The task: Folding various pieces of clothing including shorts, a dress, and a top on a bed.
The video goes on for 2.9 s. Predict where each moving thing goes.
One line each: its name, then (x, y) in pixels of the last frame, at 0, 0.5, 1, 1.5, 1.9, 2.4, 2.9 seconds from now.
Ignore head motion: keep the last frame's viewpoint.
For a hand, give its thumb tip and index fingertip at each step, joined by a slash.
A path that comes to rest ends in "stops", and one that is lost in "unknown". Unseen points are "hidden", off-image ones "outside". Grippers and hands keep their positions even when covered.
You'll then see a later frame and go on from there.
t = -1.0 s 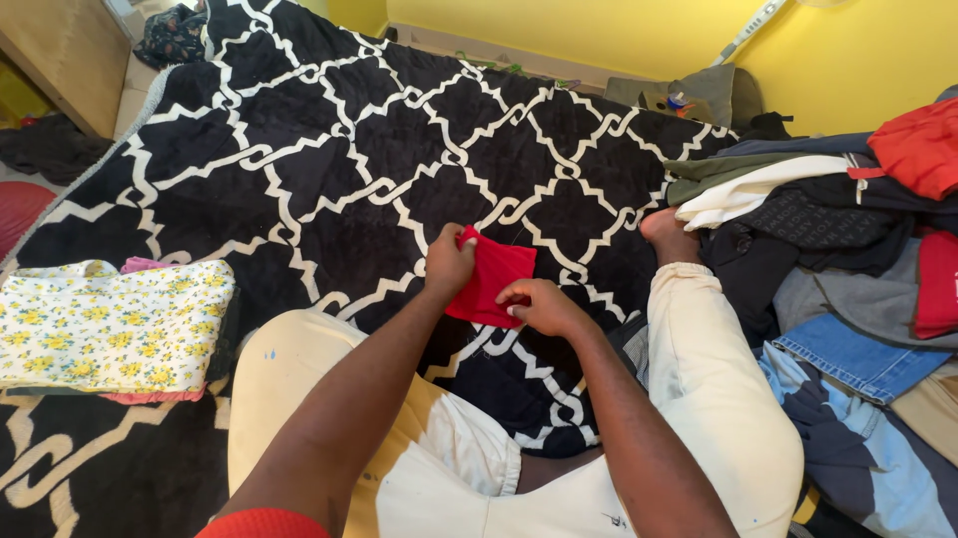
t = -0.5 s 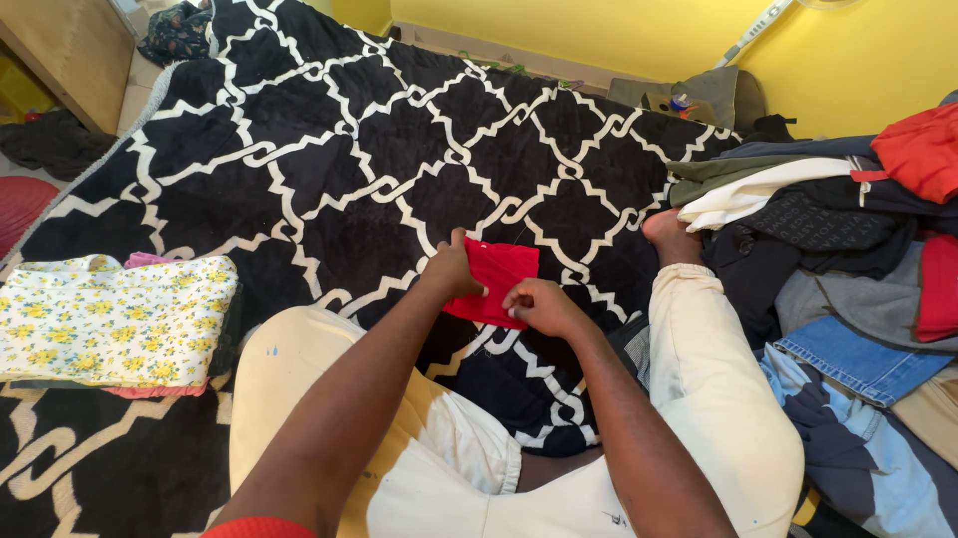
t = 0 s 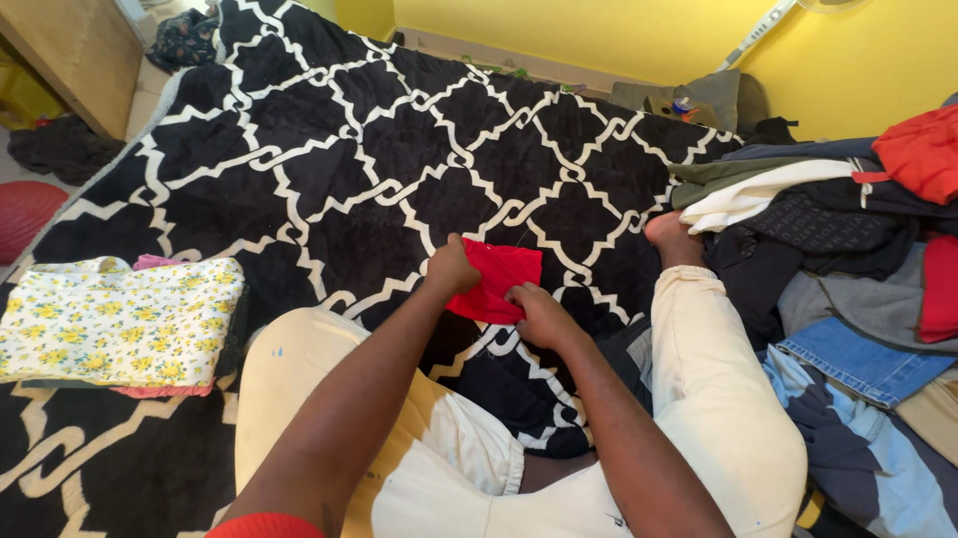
small folded red garment: (495, 281) (495, 282) (482, 272) (211, 258) (50, 276) (87, 333) (99, 337)
left hand: (469, 271)/(462, 252) (486, 282)/(451, 268) (475, 262)/(467, 259) (218, 259)/(184, 226) (51, 294)/(0, 294) (104, 347)/(55, 350) (140, 287)/(64, 246)
right hand: (518, 323)/(506, 298) (524, 318)/(502, 303) (545, 320)/(531, 315) (543, 338)/(528, 324) (542, 344)/(529, 327) (541, 350)/(528, 330) (543, 352)/(527, 335)

